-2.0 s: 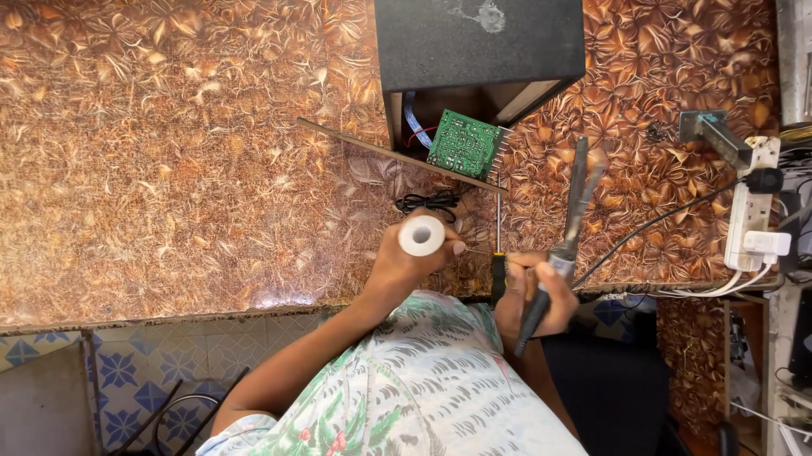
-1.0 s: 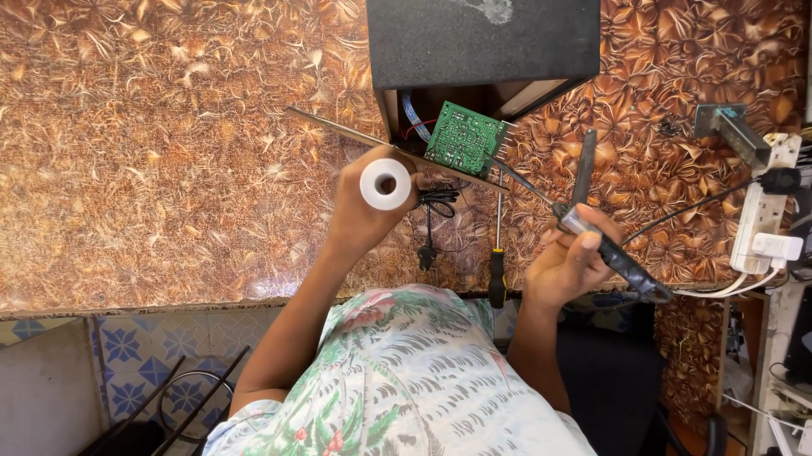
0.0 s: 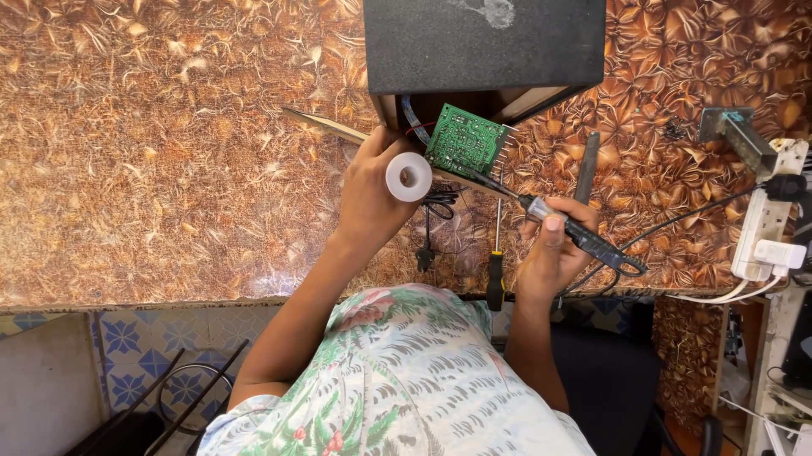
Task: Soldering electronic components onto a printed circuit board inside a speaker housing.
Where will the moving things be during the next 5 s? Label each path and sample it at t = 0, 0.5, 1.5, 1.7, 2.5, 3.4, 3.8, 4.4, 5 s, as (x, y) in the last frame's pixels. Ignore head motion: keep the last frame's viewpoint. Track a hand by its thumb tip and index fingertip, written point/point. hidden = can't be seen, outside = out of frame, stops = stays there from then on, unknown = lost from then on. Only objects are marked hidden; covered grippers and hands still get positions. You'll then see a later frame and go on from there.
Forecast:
black-handled soldering iron: (544, 212) (534, 219) (520, 230) (520, 230) (515, 231) (505, 239) (517, 231) (533, 214) (541, 206)
right hand: (556, 220)/(556, 208) (539, 228)/(539, 215) (514, 248)/(514, 233) (514, 248)/(514, 234) (512, 251)/(511, 238) (500, 258)/(495, 241) (513, 246)/(512, 235) (543, 223)/(543, 213) (557, 207)/(549, 196)

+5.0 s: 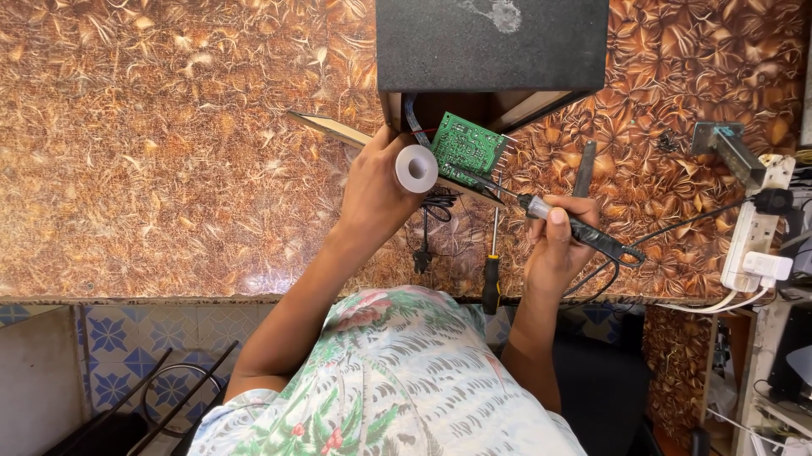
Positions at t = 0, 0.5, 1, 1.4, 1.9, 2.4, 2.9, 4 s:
black-handled soldering iron: (542, 209) (544, 209) (541, 211) (547, 216) (537, 221) (532, 223) (525, 229) (526, 233)
right hand: (557, 209)/(550, 199) (562, 210)/(553, 199) (560, 212)/(552, 204) (568, 216)/(561, 207) (550, 225)/(548, 218) (543, 230)/(541, 222) (531, 235)/(531, 229) (529, 244)/(530, 235)

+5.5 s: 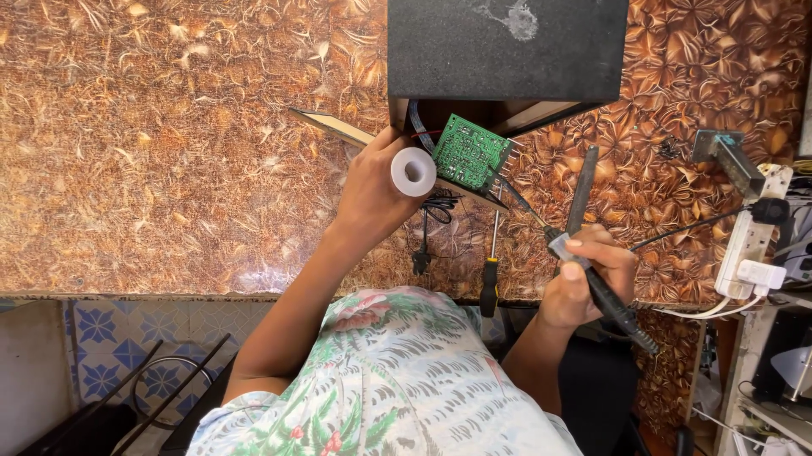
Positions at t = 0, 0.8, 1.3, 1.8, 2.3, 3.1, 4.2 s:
black-handled soldering iron: (566, 250) (560, 245) (561, 237) (565, 234) (565, 234) (685, 220) hidden
white spool of solder wire: (412, 172) (413, 173) (413, 176) (412, 175) (412, 174) (335, 203) (328, 198)
left hand: (431, 181)/(415, 165) (426, 182)/(417, 165) (425, 183)/(415, 165) (427, 182)/(417, 166) (427, 181)/(417, 166) (393, 190)/(383, 197) (323, 249)/(289, 217)
right hand: (569, 267)/(572, 251) (571, 256)/(568, 245) (581, 242)/(576, 233) (588, 235)/(581, 229) (590, 235)/(582, 229) (707, 238)/(711, 227) (622, 248)/(613, 226)

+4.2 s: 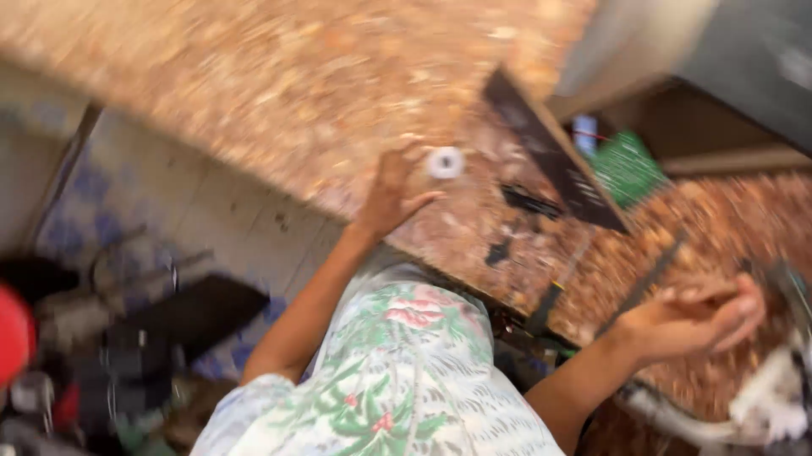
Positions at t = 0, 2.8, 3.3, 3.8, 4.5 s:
left hand: (437, 194)/(427, 151) (232, 180)/(228, 179) (248, 123)/(247, 128) (226, 152)/(222, 155) (148, 212)/(153, 210)

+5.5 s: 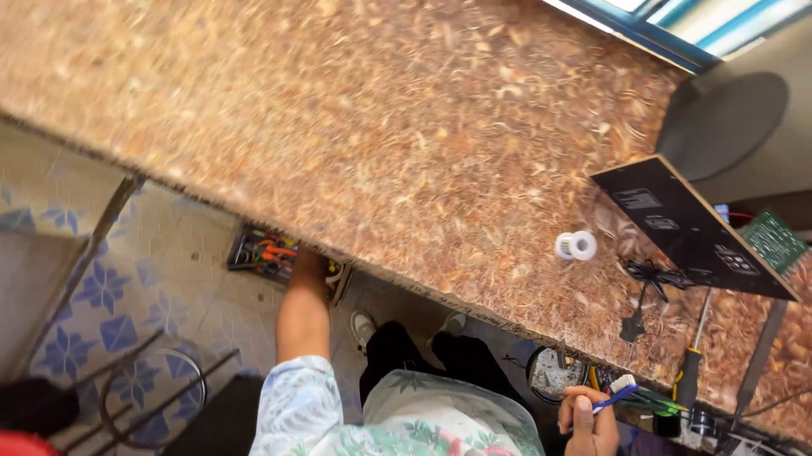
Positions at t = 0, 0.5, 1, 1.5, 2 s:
blue toothbrush: (609, 399) (575, 392) (545, 343) (529, 344) (512, 353)
left hand: (406, 179)/(401, 153) (364, 201)/(348, 185) (346, 310)/(338, 304) (330, 264)/(326, 260) (445, 303)/(442, 287)
right hand: (581, 394)/(568, 390) (553, 384)/(541, 385) (530, 347)/(532, 344) (520, 344)/(530, 342) (500, 359)/(508, 365)

